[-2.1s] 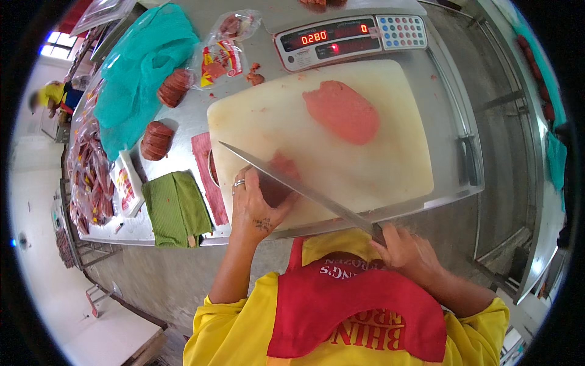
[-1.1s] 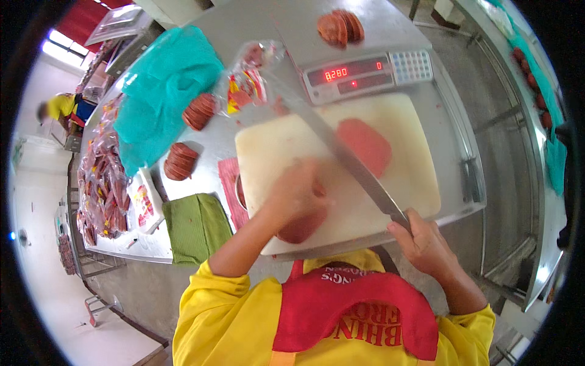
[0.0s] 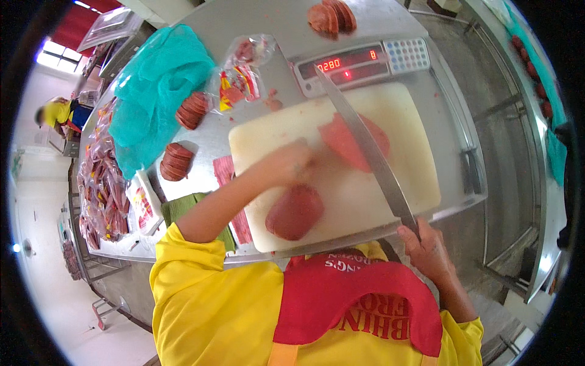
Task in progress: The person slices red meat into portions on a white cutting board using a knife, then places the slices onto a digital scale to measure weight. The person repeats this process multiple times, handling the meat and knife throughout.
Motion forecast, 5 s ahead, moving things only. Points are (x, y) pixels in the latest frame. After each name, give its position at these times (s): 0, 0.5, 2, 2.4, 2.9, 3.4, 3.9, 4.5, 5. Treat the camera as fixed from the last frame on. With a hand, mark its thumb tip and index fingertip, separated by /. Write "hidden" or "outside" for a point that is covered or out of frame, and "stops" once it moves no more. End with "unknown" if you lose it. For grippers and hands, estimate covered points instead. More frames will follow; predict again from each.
long knife with wooden handle: (375, 160) (374, 168) (351, 172) (327, 215) (315, 214) (326, 234) (297, 201) (284, 199) (419, 175)
small meat trimmings: (308, 162) hidden (263, 78) stops
left hand: (316, 175)/(312, 169) (306, 182)/(303, 163) (227, 112)/(226, 107) (300, 214)/(294, 204) (303, 216)/(298, 206) (299, 217)/(289, 204) (296, 216)/(287, 209) (295, 217)/(285, 210) (289, 198)/(318, 165)
right hand: (402, 230)/(407, 229) (408, 237)/(414, 234) (384, 243)/(393, 245) (381, 266)/(397, 261) (370, 259)/(383, 254) (396, 287)/(408, 279) (342, 242)/(357, 237) (333, 239)/(345, 234) (433, 243)/(441, 246)

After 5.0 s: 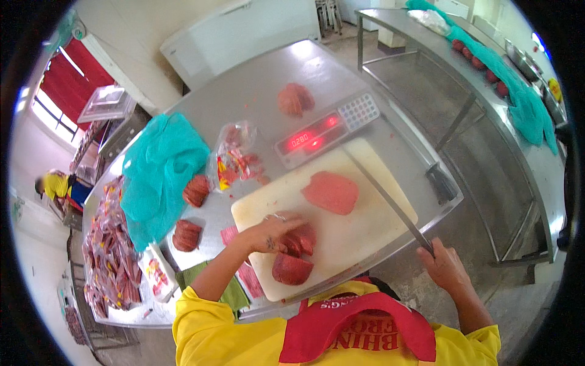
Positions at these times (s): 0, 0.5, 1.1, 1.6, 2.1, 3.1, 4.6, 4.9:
long knife with wooden handle: (393, 205) (383, 205) (374, 197) stops
small bunch of red meat slices: (298, 238) (290, 227) (319, 83) (302, 95) (310, 93) (315, 98) hidden hidden
left hand: (289, 253)/(307, 221) (285, 238)/(294, 220) (311, 92)/(320, 81) (282, 76)/(283, 84) (233, 69)/(244, 76) (225, 97)/(236, 104) (236, 103)/(244, 110) (252, 110)/(251, 110)
right hand: (420, 252)/(429, 253) (404, 242)/(411, 222) (317, 91)/(330, 68) (310, 107)/(308, 85) (342, 80)/(334, 66) (310, 84)/(316, 83) (328, 76)/(325, 73) (329, 80)/(324, 76)

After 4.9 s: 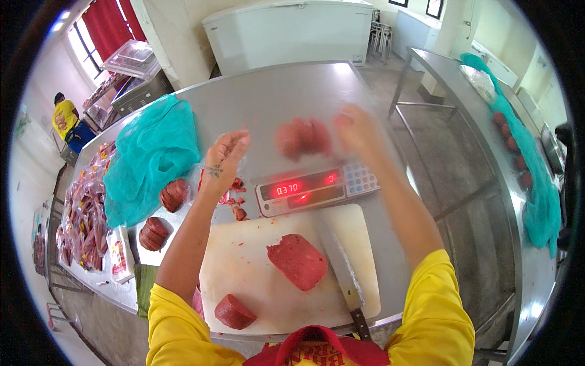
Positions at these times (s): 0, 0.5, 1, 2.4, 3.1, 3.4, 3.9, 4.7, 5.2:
long knife with wooden handle: (344, 276) (344, 276) (344, 276) (274, 340) (251, 309) (264, 315) (253, 290) (256, 294) (256, 294)
small half-round meat slice: (342, 126) (339, 216) (354, 233) stops
thin red meat slice: hidden hidden hidden hidden (240, 302) (242, 300) (251, 214) (316, 114) (330, 132)
left hand: (243, 140)/(245, 136) (235, 165)/(234, 156) (194, 276)/(187, 265) (240, 317)/(234, 310) (239, 314)/(235, 310) (242, 299)/(245, 288) (245, 219)/(251, 211) (301, 105)/(303, 96) (320, 123)/(327, 123)
right hand: (346, 128)/(343, 121) (341, 215)/(338, 206) (371, 263)/(370, 248) outside (283, 345)/(303, 342) (280, 338)/(302, 335) (286, 315)/(300, 306) (323, 139)/(327, 130) (383, 180)/(383, 171)

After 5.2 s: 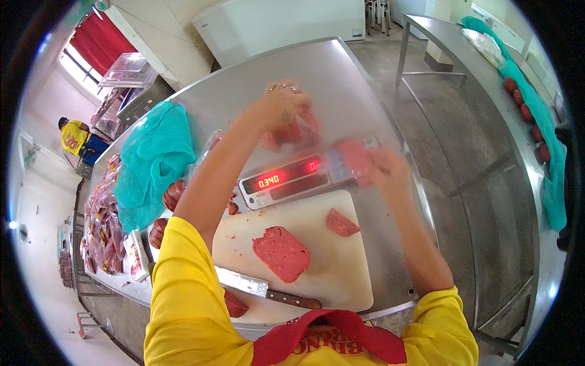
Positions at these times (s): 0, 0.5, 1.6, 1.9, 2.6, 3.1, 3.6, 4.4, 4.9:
long knife with wooden handle: (254, 286) (254, 286) (254, 286) (254, 286) (254, 286) (254, 286) (251, 282) (258, 332) (237, 297)
stack of red meat slices: (291, 133) (291, 133) (283, 135) (270, 138) (191, 222) (184, 225) stops
squarish red meat slice: (356, 161) (340, 254) (332, 231) stops
left hand: (296, 109)/(304, 108) (280, 86)/(299, 79) (164, 181)/(164, 174) (189, 200)/(200, 195) (183, 231)/(187, 226) (166, 263)/(167, 256) (230, 311)/(214, 293) (234, 308)/(225, 299) (232, 308)/(222, 300)
right hand: (366, 164)/(367, 154) (353, 264)/(349, 247) (258, 125)/(286, 103) (255, 136)/(263, 119) (189, 231)/(189, 209) (225, 227)/(242, 195) (312, 315)/(308, 295) outside (271, 334)/(288, 330)

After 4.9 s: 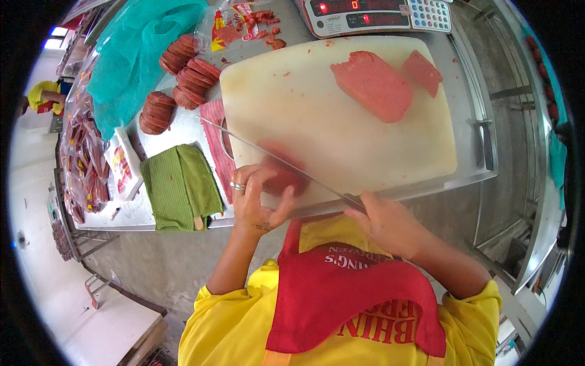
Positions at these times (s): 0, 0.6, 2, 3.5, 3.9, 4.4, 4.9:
long knife with wooden handle: (292, 168) (281, 176) (324, 212) (336, 119) (328, 108) (314, 193) (312, 199)
left hand: (285, 187)/(274, 175) (282, 190)/(269, 178) (274, 196)/(263, 188) (282, 206)/(248, 178) (286, 199)/(253, 177) (281, 202)/(266, 195) (284, 198)/(269, 189)
right hand: (351, 217)/(369, 208) (345, 218)/(362, 209) (397, 263)/(421, 252) (423, 81)/(428, 71) (407, 167)/(409, 148) (395, 250)/(411, 243) (394, 245)/(411, 237)

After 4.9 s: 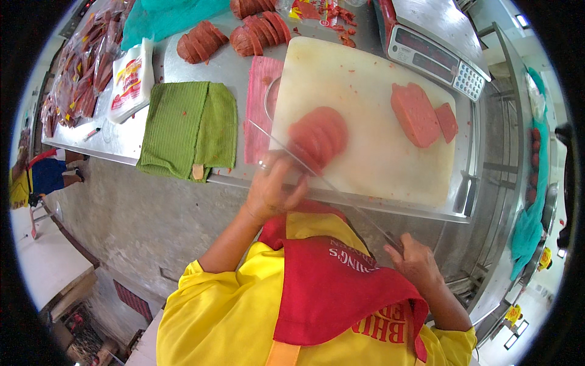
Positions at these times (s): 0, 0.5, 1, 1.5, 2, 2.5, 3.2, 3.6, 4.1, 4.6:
long knife with wooden handle: (331, 186) (312, 166) (338, 156) (383, 128) stops
rounded block of red meat: (315, 142) (316, 141) (312, 140) (302, 135) (308, 139) (316, 144) (308, 153) (314, 129) (429, 17) (443, 19)
squarish red meat slice: (446, 122) (446, 122) (446, 122) (446, 122) (444, 113) (348, 114) hidden hidden hidden hidden
left hand: (302, 177)/(297, 161) (303, 177)/(301, 162) (303, 173)/(280, 141) (308, 158)/(270, 118) (305, 146)/(276, 108) (334, 109)/(327, 104) (303, 132)/(307, 104) (227, 97)/(240, 74) (246, 194)/(222, 175) (296, 146)/(286, 128)
right hand: (387, 249)/(402, 246) (359, 226)/(378, 223) (382, 230)/(394, 226) (446, 150)/(454, 144) (443, 129)/(443, 119) (355, 122)/(358, 117) (297, 181)/(324, 125) (311, 139)/(329, 99) (417, 8)/(442, 3) (433, 124)/(441, 108)

